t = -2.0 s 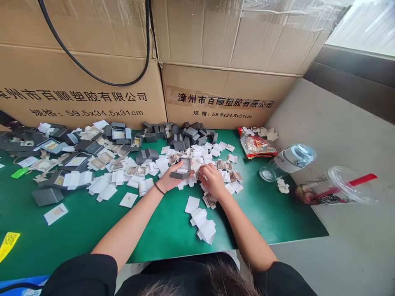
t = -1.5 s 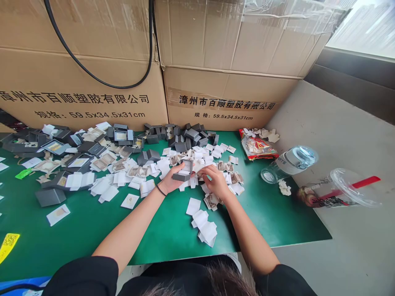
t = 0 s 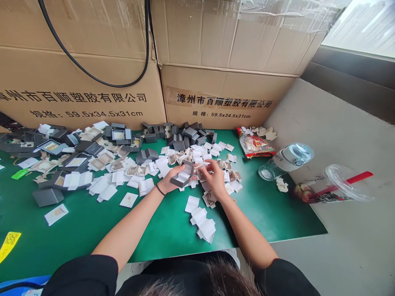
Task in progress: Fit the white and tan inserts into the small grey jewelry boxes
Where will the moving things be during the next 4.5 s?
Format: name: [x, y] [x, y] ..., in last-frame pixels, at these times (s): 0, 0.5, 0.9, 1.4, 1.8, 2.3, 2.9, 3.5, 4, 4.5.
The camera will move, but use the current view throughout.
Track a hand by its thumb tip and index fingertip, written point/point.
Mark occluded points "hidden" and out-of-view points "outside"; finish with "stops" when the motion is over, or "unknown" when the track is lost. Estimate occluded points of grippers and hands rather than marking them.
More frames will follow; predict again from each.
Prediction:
crumpled white and tan insert: [200, 168] [199, 171] [227, 130] [227, 130] [223, 132] [222, 133] [219, 134] [248, 134] hidden hidden
folded white and tan insert: hidden hidden [221, 165] [221, 165] [221, 165] [221, 165] [221, 165] [221, 165] [222, 166] [212, 155]
right hand: [203, 168]/[204, 162] [202, 171]/[203, 172] [249, 155]/[245, 151] [230, 149]/[228, 150] [224, 135]/[228, 132] [226, 134]/[229, 131] [218, 135]/[222, 129] [240, 132]/[235, 134] [224, 168]/[223, 161] [214, 158]/[212, 156]

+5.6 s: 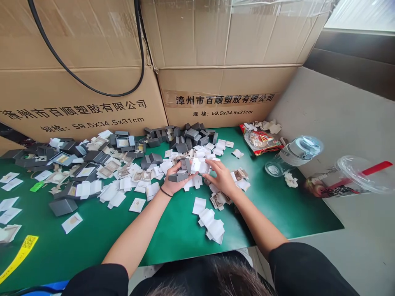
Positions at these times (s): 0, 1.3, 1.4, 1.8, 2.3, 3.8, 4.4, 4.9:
small grey jewelry box: [181, 170] [185, 175] [185, 175] [185, 175] [188, 177] [185, 176] [186, 178] [189, 179]
folded white and tan insert: [199, 166] [200, 169] [200, 169] [200, 170] [202, 170] [208, 169] [207, 173] [205, 170]
left hand: [181, 162]/[187, 159] [187, 166]/[194, 164] [187, 166]/[194, 164] [187, 165]/[194, 164] [190, 168]/[197, 167] [186, 165]/[195, 164] [189, 167]/[197, 165] [191, 169]/[198, 166]
right hand: [204, 174]/[203, 159] [203, 175]/[201, 163] [203, 175]/[200, 163] [201, 176]/[200, 163] [201, 176]/[200, 163] [212, 161]/[207, 168] [209, 165]/[205, 174] [208, 168]/[206, 165]

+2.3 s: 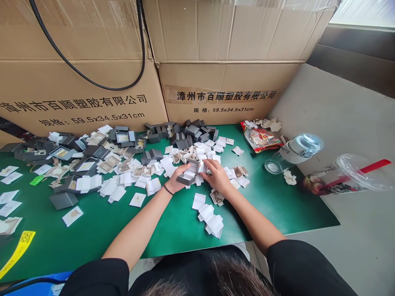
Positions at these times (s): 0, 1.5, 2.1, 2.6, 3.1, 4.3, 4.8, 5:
left hand: [190, 164]/[197, 163] [186, 161]/[195, 160] [189, 163]/[197, 162] [191, 165]/[198, 162] [195, 167]/[201, 163] [185, 160]/[193, 158] stops
right hand: [201, 173]/[200, 160] [213, 158]/[207, 164] [209, 161]/[205, 170] [209, 165]/[207, 161] [209, 164]/[209, 166] [207, 166]/[210, 169] [208, 165]/[205, 162] [209, 163]/[207, 166]

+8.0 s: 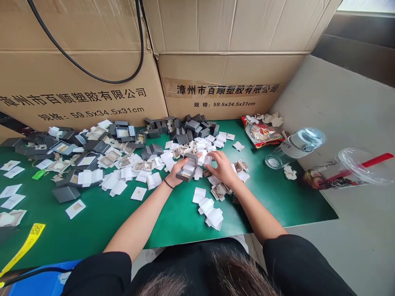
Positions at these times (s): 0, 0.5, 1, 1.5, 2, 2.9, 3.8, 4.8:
small grey jewelry box: [188, 168] [186, 165] [186, 167] [186, 167] [187, 167] hidden [197, 159] [196, 159]
right hand: [206, 165]/[205, 157] [204, 166]/[204, 157] [205, 165]/[203, 156] [206, 166]/[201, 155] [205, 167]/[201, 155] [209, 160]/[210, 150] [202, 165]/[202, 153] [201, 169]/[202, 165]

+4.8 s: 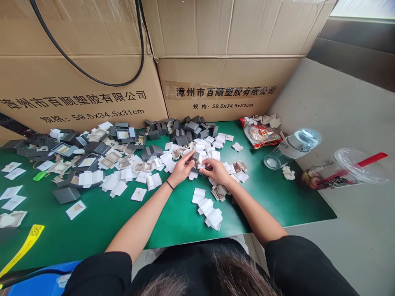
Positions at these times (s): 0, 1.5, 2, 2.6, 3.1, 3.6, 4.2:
right hand: [200, 170]/[202, 165] [199, 167]/[199, 159] [197, 168]/[197, 159] [198, 169]/[195, 167] stops

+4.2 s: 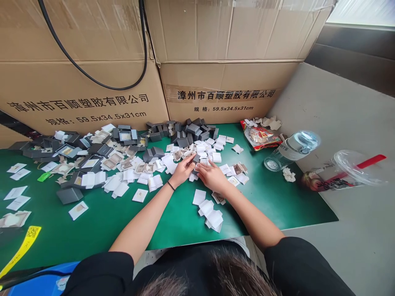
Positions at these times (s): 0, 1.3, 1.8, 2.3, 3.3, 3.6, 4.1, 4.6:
small grey jewelry box: [196, 161] [193, 165] [193, 165] [186, 159] [197, 159] stops
folded white and tan insert: hidden [194, 163] [193, 163] [184, 157] [198, 166] stops
left hand: [196, 163]/[197, 153] [187, 157]/[191, 151] [187, 158]/[191, 153] [177, 153]/[184, 147] [196, 162]/[198, 158] [196, 162]/[196, 159] [194, 162]/[196, 158] [196, 165]/[196, 159]

